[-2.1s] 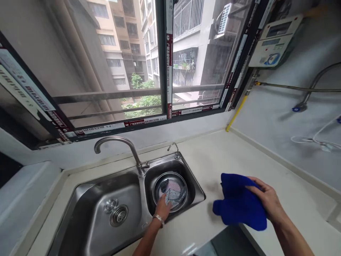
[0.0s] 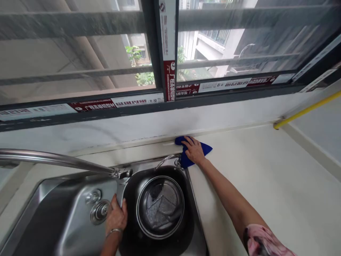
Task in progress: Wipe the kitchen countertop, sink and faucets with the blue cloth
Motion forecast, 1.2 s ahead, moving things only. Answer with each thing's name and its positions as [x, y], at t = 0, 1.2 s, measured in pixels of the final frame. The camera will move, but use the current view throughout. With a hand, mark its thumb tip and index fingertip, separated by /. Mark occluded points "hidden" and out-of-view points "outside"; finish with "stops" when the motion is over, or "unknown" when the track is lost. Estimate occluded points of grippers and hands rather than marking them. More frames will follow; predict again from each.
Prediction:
blue cloth: [192, 152] outside
left hand: [122, 199]/[113, 196] [126, 198]/[120, 195]
right hand: [187, 150]/[181, 142] outside

